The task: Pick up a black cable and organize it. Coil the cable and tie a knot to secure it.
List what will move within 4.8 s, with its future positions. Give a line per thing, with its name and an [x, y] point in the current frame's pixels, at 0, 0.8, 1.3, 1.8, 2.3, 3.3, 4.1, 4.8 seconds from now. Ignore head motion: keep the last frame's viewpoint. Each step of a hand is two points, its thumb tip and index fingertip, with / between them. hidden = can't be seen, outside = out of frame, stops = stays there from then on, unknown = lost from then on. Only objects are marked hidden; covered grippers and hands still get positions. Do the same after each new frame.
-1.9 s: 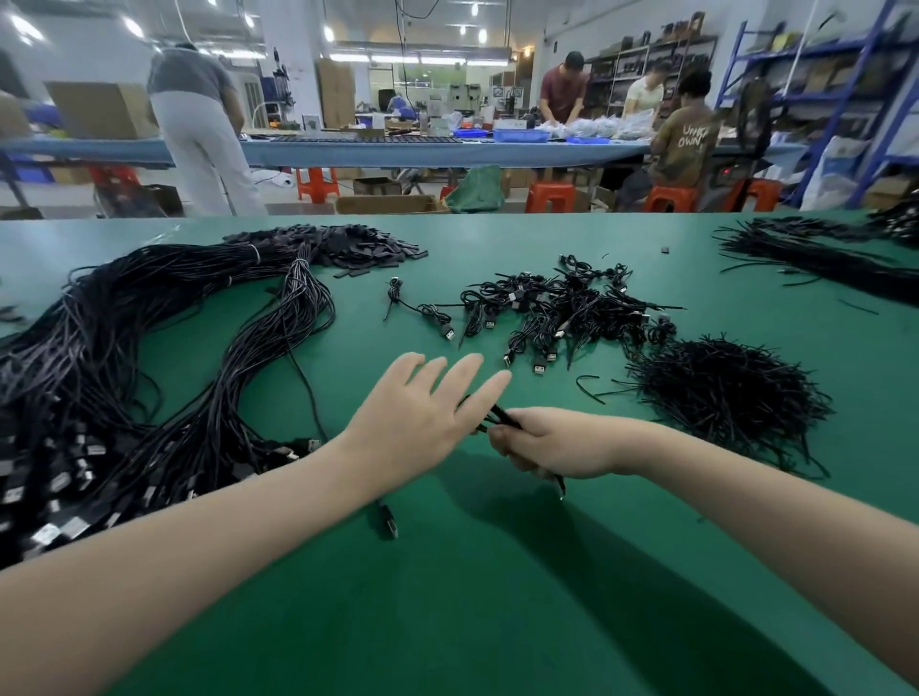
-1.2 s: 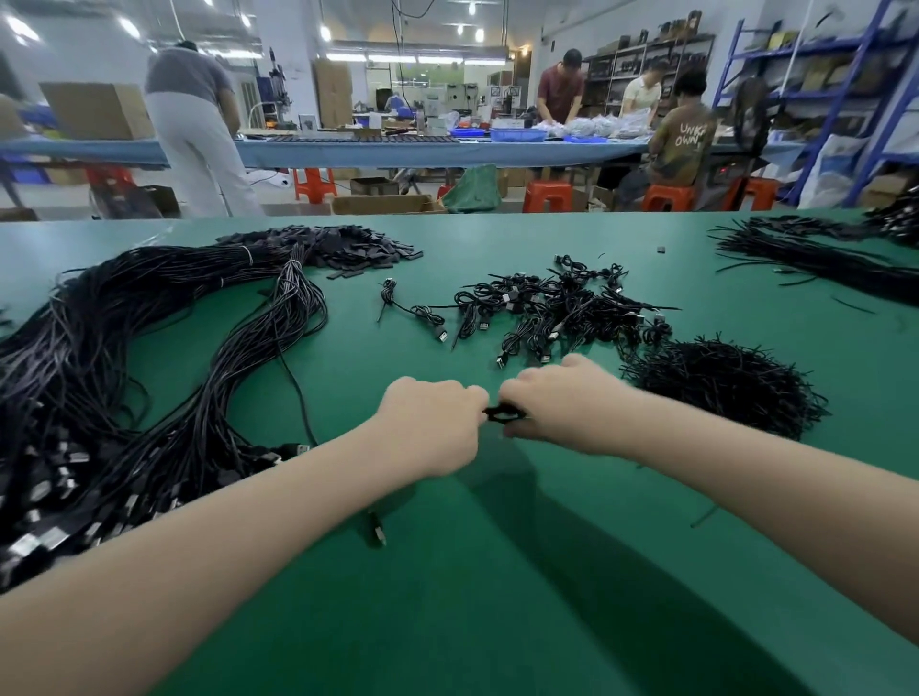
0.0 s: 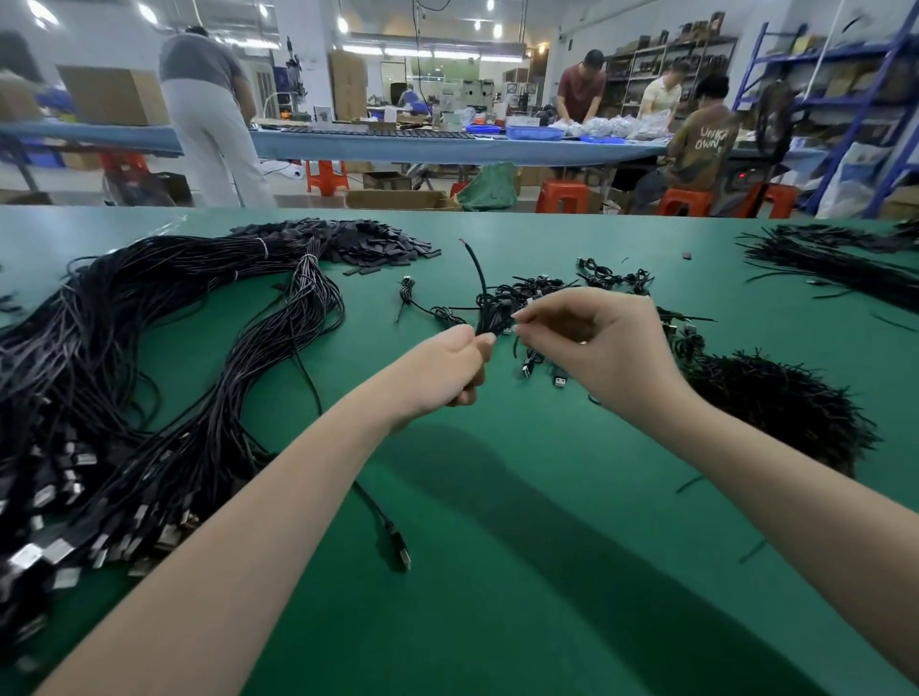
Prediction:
black USB cable: [488, 319] [581, 406] [462, 309] [472, 322] [479, 326] [475, 303] [484, 329] [472, 330]
black twist tie: [514, 324] [565, 380] [471, 331] [490, 326] [491, 325] [496, 323] [496, 315] [492, 326]
left hand: [492, 334]/[475, 356] [562, 405]/[546, 408] [464, 321]/[474, 342] [457, 306]/[476, 328] [458, 295]/[499, 319] [472, 329]/[493, 299] [486, 344]/[513, 308] [475, 323]/[491, 321]
right hand: [521, 330]/[515, 321] [566, 376]/[572, 375] [470, 335]/[474, 340] [499, 333]/[493, 324] [496, 320]/[488, 318] [511, 321]/[509, 321] [513, 312]/[511, 309] [516, 324]/[507, 322]

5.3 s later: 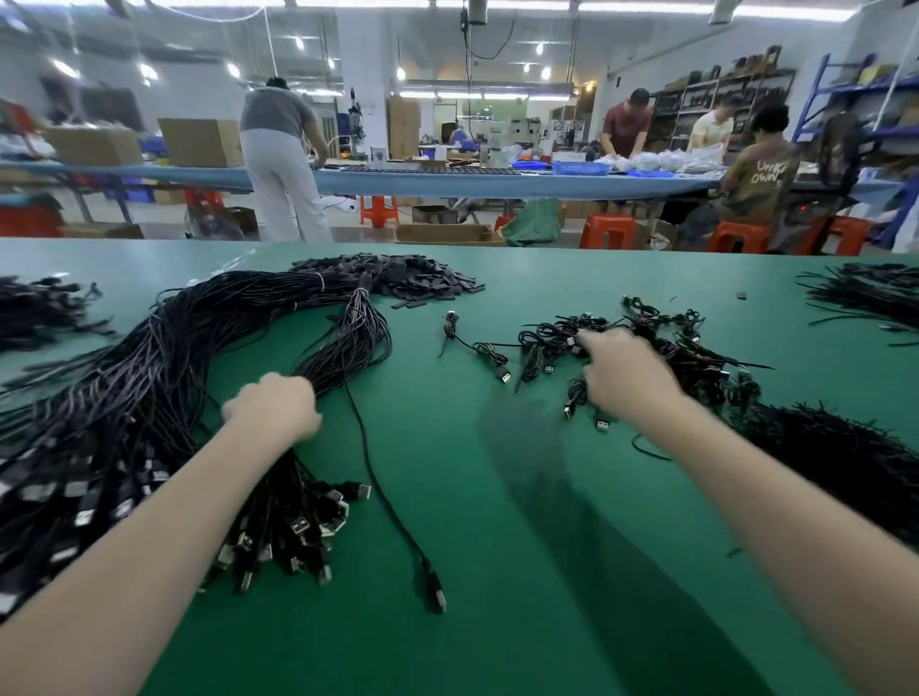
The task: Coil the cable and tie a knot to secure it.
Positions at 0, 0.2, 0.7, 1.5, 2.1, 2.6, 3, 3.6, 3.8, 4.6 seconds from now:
black USB cable: [359, 425] [359, 425] [472, 352] [573, 351] [489, 418] [492, 390] [467, 378] [449, 391] [476, 332] [499, 357]
left hand: [310, 414]/[291, 406] [289, 433]/[264, 412] [290, 432]/[302, 389] [568, 339]/[605, 290] [457, 270]/[497, 304] [508, 325]/[534, 372] [446, 257]/[457, 330] [503, 359]/[508, 422] [476, 281]/[520, 301] [501, 297]/[509, 340]
right hand: [601, 370]/[594, 344] [376, 503]/[423, 488] [482, 367]/[483, 389] [578, 293]/[596, 280] [477, 358]/[474, 376] [518, 323]/[514, 366] [512, 368]/[530, 408] [515, 353]/[532, 395] [500, 339]/[492, 378] [506, 340]/[494, 352]

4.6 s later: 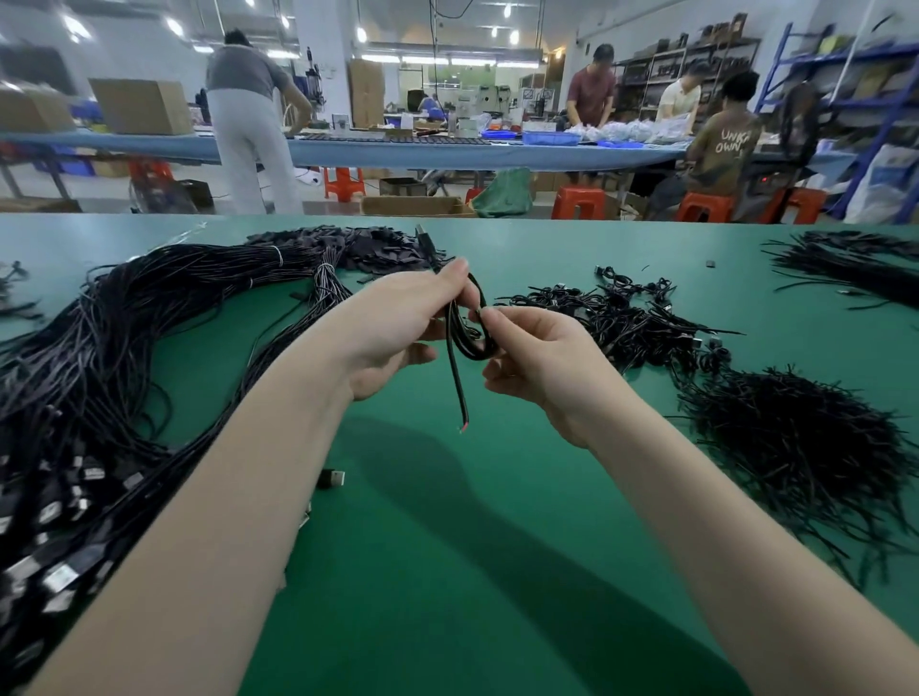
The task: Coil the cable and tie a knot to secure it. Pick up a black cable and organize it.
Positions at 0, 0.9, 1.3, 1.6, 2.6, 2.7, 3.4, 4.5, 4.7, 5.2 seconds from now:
black USB cable: [468, 327] [511, 346] [553, 463] [553, 487] [454, 294] [458, 298] [512, 342] [474, 324] [481, 327] [486, 355]
black twist tie: hidden hidden hidden hidden hidden hidden [526, 336] [478, 344] [476, 345] [496, 351]
left hand: [470, 262]/[479, 308] [495, 307]/[511, 351] [531, 458]/[514, 448] [488, 482]/[484, 495] [454, 311]/[447, 334] [457, 312]/[450, 338] [520, 362]/[495, 387] [466, 327]/[467, 322] [469, 333]/[474, 324] [476, 298]/[498, 388]
right hand: [477, 309]/[464, 322] [502, 355]/[516, 392] [527, 470]/[559, 496] [532, 497]/[566, 525] [742, 423]/[740, 422] [743, 419]/[743, 423] [537, 335]/[536, 327] [481, 339]/[483, 346] [473, 347]/[473, 353] [507, 350]/[500, 353]

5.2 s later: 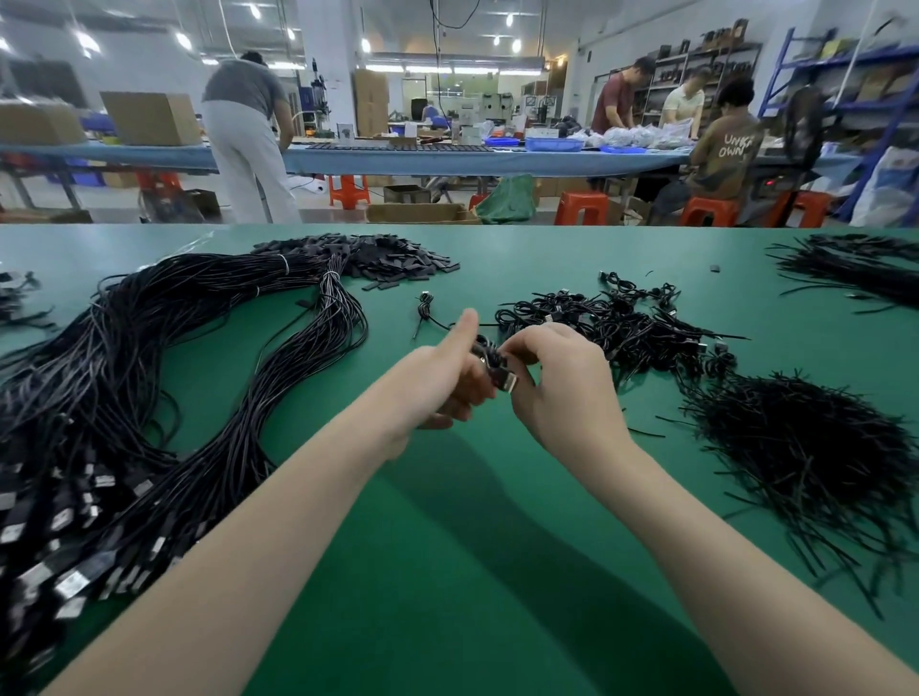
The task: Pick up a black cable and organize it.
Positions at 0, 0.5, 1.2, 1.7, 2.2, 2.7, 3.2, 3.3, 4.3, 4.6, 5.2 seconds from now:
black USB cable: [491, 362] [483, 373] [482, 367] [504, 354] [491, 347] [478, 357] [578, 326] hidden hidden hidden hidden
black USB cable: hidden hidden hidden hidden hidden hidden hidden hidden [260, 331] [348, 219] [505, 328]
black twist tie: [501, 357] [488, 356] [483, 345] [493, 333] [500, 328] [476, 343] hidden hidden hidden hidden hidden
left hand: [480, 306]/[503, 395] [479, 382]/[508, 357] [458, 332]/[486, 310] [486, 345]/[492, 333] [485, 343]/[505, 315] [470, 346]/[485, 341] [302, 357]/[297, 349] [271, 389]/[262, 382] [254, 269]/[269, 277] [324, 217]/[335, 223] [437, 349]/[442, 345]
right hand: [512, 357]/[505, 360] [502, 350]/[499, 352] [508, 347]/[503, 348] [506, 331]/[495, 331] [517, 331]/[512, 332] [514, 327]/[503, 338] [582, 346]/[583, 331] [451, 381]/[452, 375] [510, 419]/[493, 420] [494, 400]/[502, 356] [567, 309]/[563, 328]

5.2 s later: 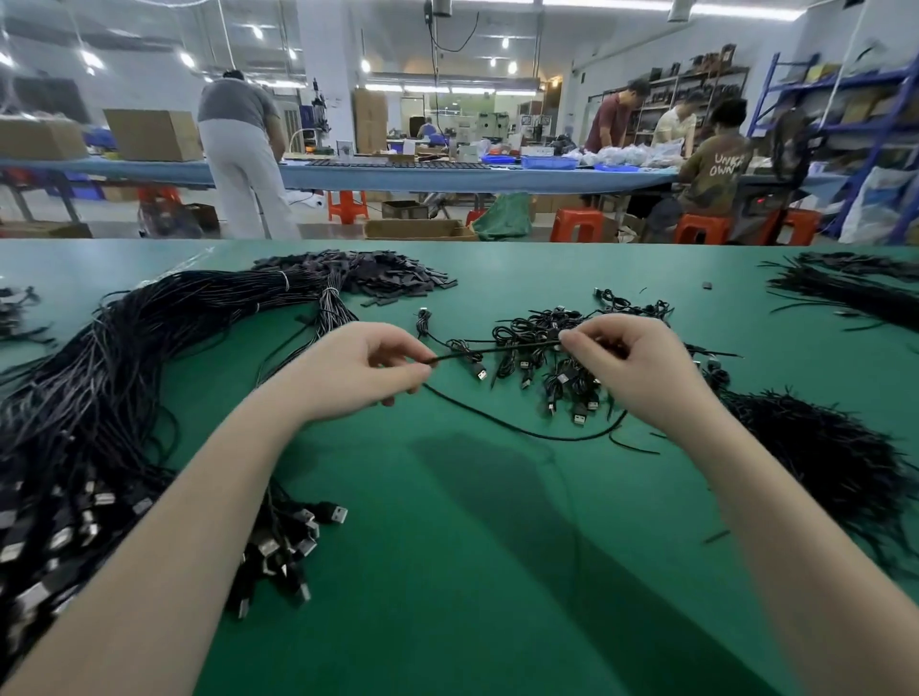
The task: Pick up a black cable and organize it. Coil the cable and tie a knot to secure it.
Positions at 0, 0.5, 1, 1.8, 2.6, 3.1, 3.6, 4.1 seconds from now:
black USB cable: [503, 349] [433, 418] [449, 412] [432, 330] [444, 347] [457, 399] [457, 397] [473, 371]
left hand: [436, 370]/[441, 365] [390, 280]/[423, 314] [442, 344]/[423, 428] [420, 284]/[474, 297] [431, 280]/[482, 291] [489, 336]/[500, 364] [488, 343]/[499, 381] [495, 333]/[517, 366]
right hand: [562, 331]/[559, 349] [454, 412]/[450, 442] [477, 395]/[513, 434] [469, 365]/[442, 379] [455, 387]/[442, 412] [471, 385]/[469, 409] [464, 371]/[449, 390] [452, 390]/[459, 412]

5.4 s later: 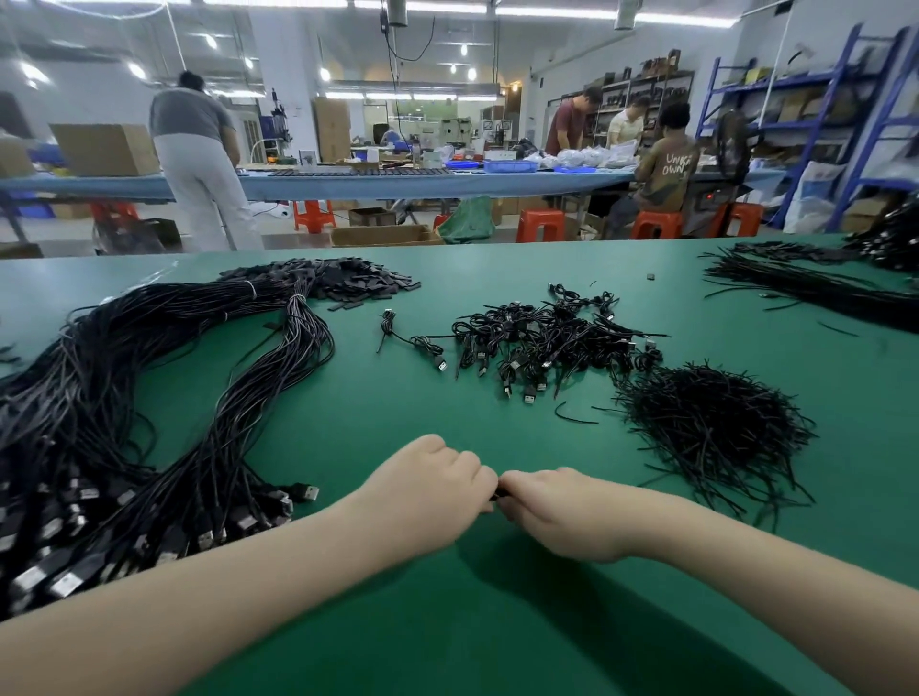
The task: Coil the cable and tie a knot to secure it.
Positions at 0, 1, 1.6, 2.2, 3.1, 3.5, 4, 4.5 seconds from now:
black USB cable: [498, 494] [416, 298] [454, 336] [484, 329] [432, 318] [439, 324] [438, 319] [448, 324]
black twist tie: hidden hidden [442, 347] [485, 342] [431, 337] [436, 347] [431, 338] [445, 345]
left hand: [478, 506]/[453, 503] [417, 300]/[409, 339] [446, 356]/[433, 375] [480, 346]/[468, 371] [428, 326]/[440, 336] [428, 324]/[456, 338] [426, 322]/[437, 338] [438, 328]/[445, 345]
right hand: [492, 494]/[514, 510] [655, 401]/[656, 400] [444, 342]/[454, 352] [469, 334]/[462, 336] [431, 341]/[431, 343] [435, 352]/[441, 355] [431, 336]/[434, 345] [447, 342]/[443, 352]

